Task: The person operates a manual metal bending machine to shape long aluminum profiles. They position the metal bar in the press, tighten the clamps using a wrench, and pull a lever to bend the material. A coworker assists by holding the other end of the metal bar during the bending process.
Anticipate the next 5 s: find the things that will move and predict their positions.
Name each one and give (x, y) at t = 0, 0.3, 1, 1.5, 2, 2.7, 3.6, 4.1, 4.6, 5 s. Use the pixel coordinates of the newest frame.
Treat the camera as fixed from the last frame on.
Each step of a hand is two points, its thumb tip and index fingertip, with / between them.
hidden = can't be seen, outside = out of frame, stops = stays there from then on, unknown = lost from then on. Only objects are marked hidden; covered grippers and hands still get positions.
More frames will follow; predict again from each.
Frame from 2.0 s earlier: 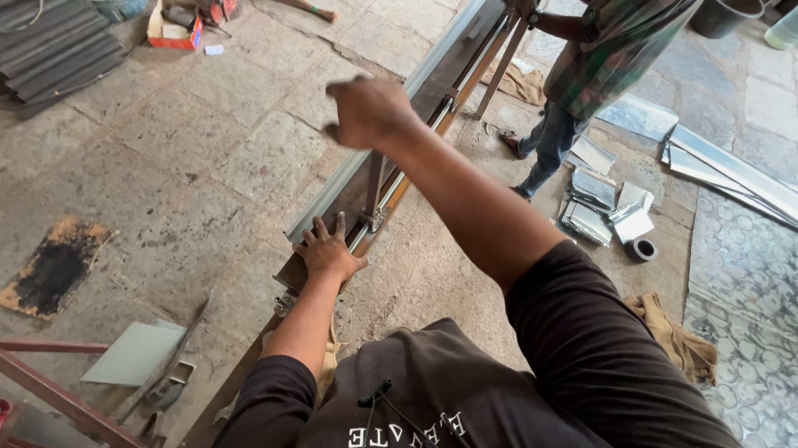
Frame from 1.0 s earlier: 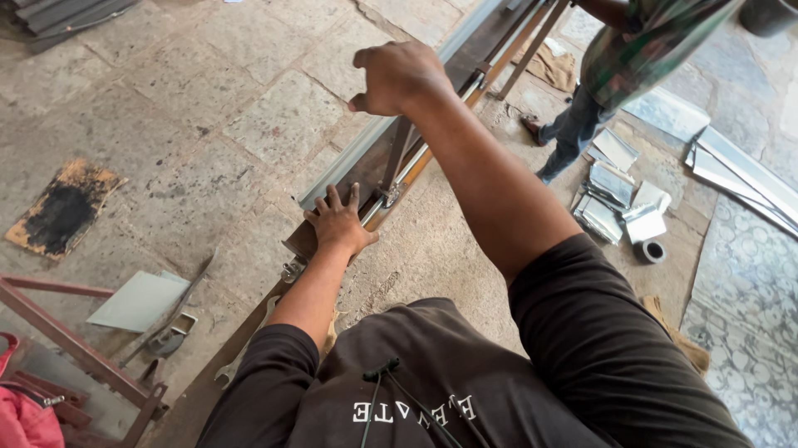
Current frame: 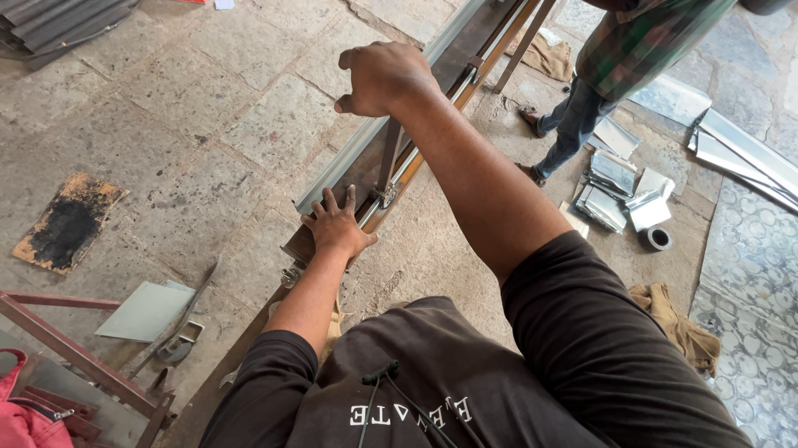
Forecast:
left hand: (376, 241)/(351, 184) (376, 240)/(351, 185) (375, 242)/(350, 185) (372, 242)/(349, 185) (372, 242)/(348, 186) (374, 242)/(350, 185) (493, 245)/(488, 249) (501, 266)/(493, 268) (470, 262)/(463, 259) (475, 252)/(471, 252)
right hand: (337, 111)/(346, 60) (335, 110)/(347, 60) (331, 110)/(344, 60) (330, 110)/(343, 60) (330, 113)/(343, 63) (368, 147)/(395, 116) (499, 264)/(503, 257) (502, 286)/(498, 271) (447, 279)/(447, 265) (479, 271)/(480, 266)

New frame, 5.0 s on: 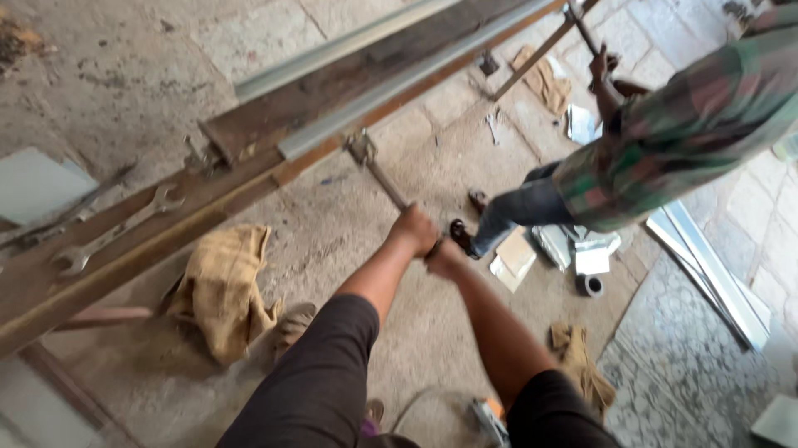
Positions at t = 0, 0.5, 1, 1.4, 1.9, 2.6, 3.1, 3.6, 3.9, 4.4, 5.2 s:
rusty slotted bending bar with lever handles: (480, 52) (420, 81) (290, 159) (280, 166) (276, 191) (207, 229) outside outside outside outside outside
silver open-ended wrench: (120, 230) (120, 230) (120, 230) (120, 230) (120, 230) (120, 230) (120, 230) (120, 230) (120, 230) (120, 230) (147, 263)
left hand: (427, 243)/(423, 241) (372, 289)/(366, 281) (186, 430)/(191, 405) (290, 234)/(276, 230) (288, 199)/(296, 206) (208, 244)/(216, 245) outside outside outside (153, 359)/(152, 363) (169, 300)/(162, 299)
right hand: (424, 262)/(427, 259) (322, 337)/(332, 322) (291, 404)/(285, 376) (424, 280)/(425, 267) (483, 196)/(502, 179) (442, 217)/(448, 224) (279, 390)/(285, 387) (87, 358)/(65, 363) (16, 322)/(20, 351) (33, 292)/(27, 283) (366, 219)/(359, 220)

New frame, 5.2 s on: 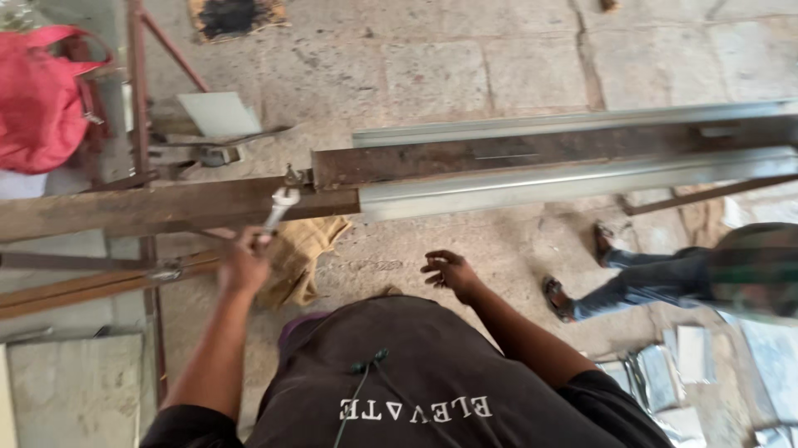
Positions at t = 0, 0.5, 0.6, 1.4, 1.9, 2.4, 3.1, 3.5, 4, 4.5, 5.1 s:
silver open-ended wrench: (271, 224) (297, 230) (288, 228) (288, 190) (329, 207) (356, 186) (312, 193) (317, 129) (377, 149) (290, 173) (261, 202)
small metal clamp nut: (294, 179) (294, 179) (294, 179) (315, 185) (302, 186) (325, 187) (327, 181) (336, 183) (346, 185) stops
left hand: (267, 236)/(264, 231) (304, 238)/(306, 234) (295, 234)/(296, 232) (302, 192)/(281, 203) (362, 197)/(356, 209) (362, 212)/(371, 214) (211, 217)/(216, 218) (276, 179)/(280, 179) (278, 204)/(283, 203) (308, 213)/(312, 199) (229, 217)/(266, 208)
right hand: (434, 260)/(428, 256) (420, 257)/(415, 254) (419, 255)/(417, 251) (424, 263)/(424, 257) (411, 239)/(406, 227) (393, 179)/(397, 169) (323, 247)/(318, 243) (316, 134)/(327, 122) (415, 143)/(413, 146) (331, 177)/(341, 152) (416, 205)/(420, 191)

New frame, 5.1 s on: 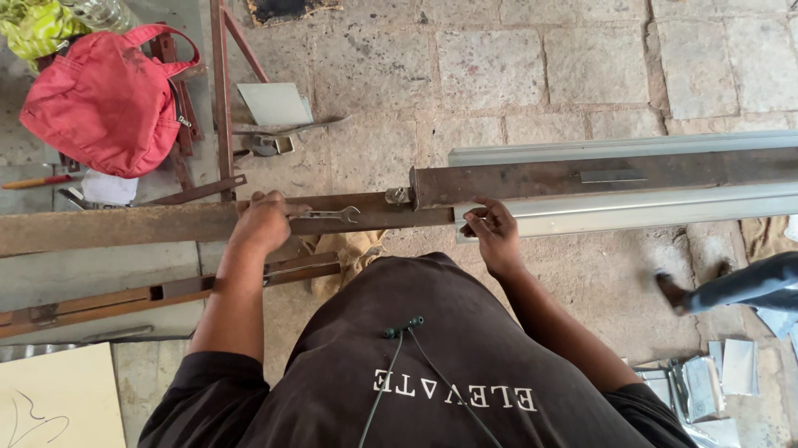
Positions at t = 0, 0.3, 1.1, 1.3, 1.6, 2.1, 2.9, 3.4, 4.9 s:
small metal clamp nut: (398, 195) (398, 195) (368, 187) (357, 187) (345, 185) (335, 182) (341, 175) (357, 176) (362, 173)
left hand: (273, 222)/(309, 213) (303, 218)/(303, 199) (360, 188)/(349, 175) (346, 183)/(332, 167) (338, 188)/(325, 171) (319, 171)/(307, 170) (326, 156)/(320, 163) (334, 150)/(326, 158) (342, 147)/(339, 149)
right hand: (469, 216)/(473, 200) (486, 222)/(488, 209) (483, 238)/(481, 226) (484, 246)/(481, 235) (489, 252)/(486, 243) (500, 258)/(497, 249) (501, 258)/(497, 252) (508, 257)/(503, 250) (512, 257)/(508, 251)

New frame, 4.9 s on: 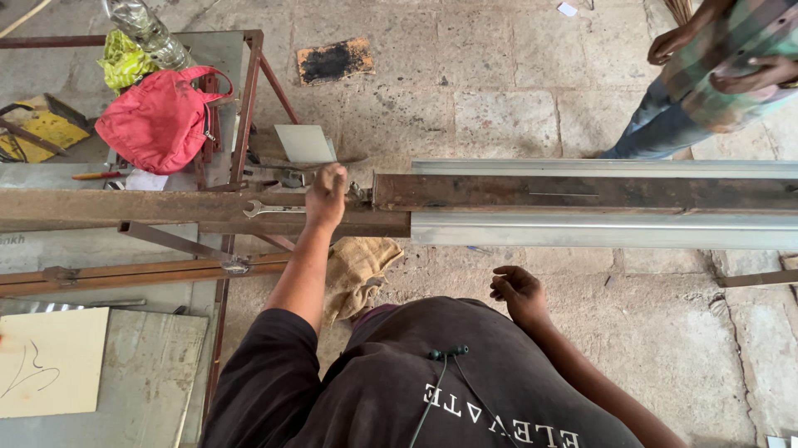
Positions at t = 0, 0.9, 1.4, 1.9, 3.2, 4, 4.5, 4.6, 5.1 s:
long silver sheet-metal profile: (642, 231) (642, 231) (642, 231) (642, 231) (716, 203) outside stops
left hand: (338, 170)/(339, 175) (322, 171)/(333, 176) (314, 173)/(321, 175) (323, 185)/(329, 190) (466, 236)/(455, 264) (457, 186)/(433, 201) (452, 176)/(443, 183) stops
right hand: (497, 279)/(495, 274) (499, 277)/(496, 273) (501, 278)/(498, 273) (503, 281)/(500, 276) (661, 235)/(658, 256) (719, 184)/(701, 197) (736, 174)/(716, 186) stops

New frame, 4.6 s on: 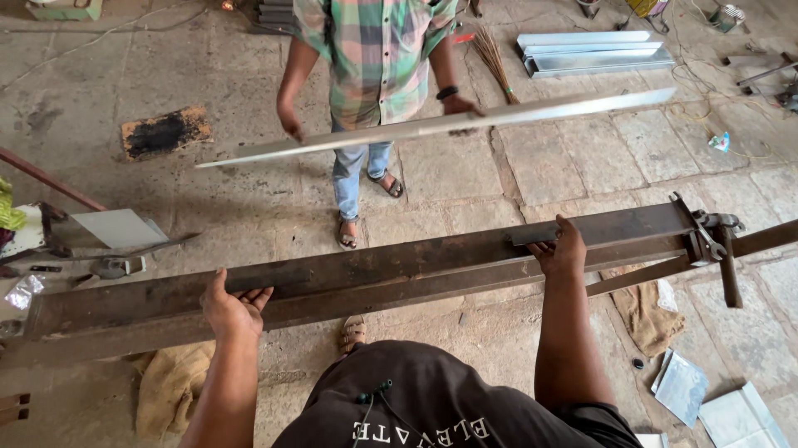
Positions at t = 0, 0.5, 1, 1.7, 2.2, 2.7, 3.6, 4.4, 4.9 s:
long silver sheet-metal profile: (430, 127) (430, 127) (430, 127) (430, 127) (430, 127) (430, 127) (345, 357) (275, 429) (131, 408)
dark steel clamping beam: (380, 265) (378, 266) (386, 266) (378, 266) (377, 274) (378, 284) (388, 287) stops
left hand: (218, 272)/(227, 274) (220, 269)/(226, 274) (223, 270)/(229, 281) (219, 277)/(231, 290) (224, 286)/(237, 300) (255, 306)/(253, 319) (276, 360)/(273, 354) outside outside
right hand: (561, 218)/(554, 228) (559, 222)/(551, 231) (561, 221)/(555, 230) (560, 213)/(554, 222) (553, 226)/(549, 236) (541, 243)/(544, 251) (490, 315)/(505, 293) (326, 373)/(327, 365) (44, 437)/(49, 392)

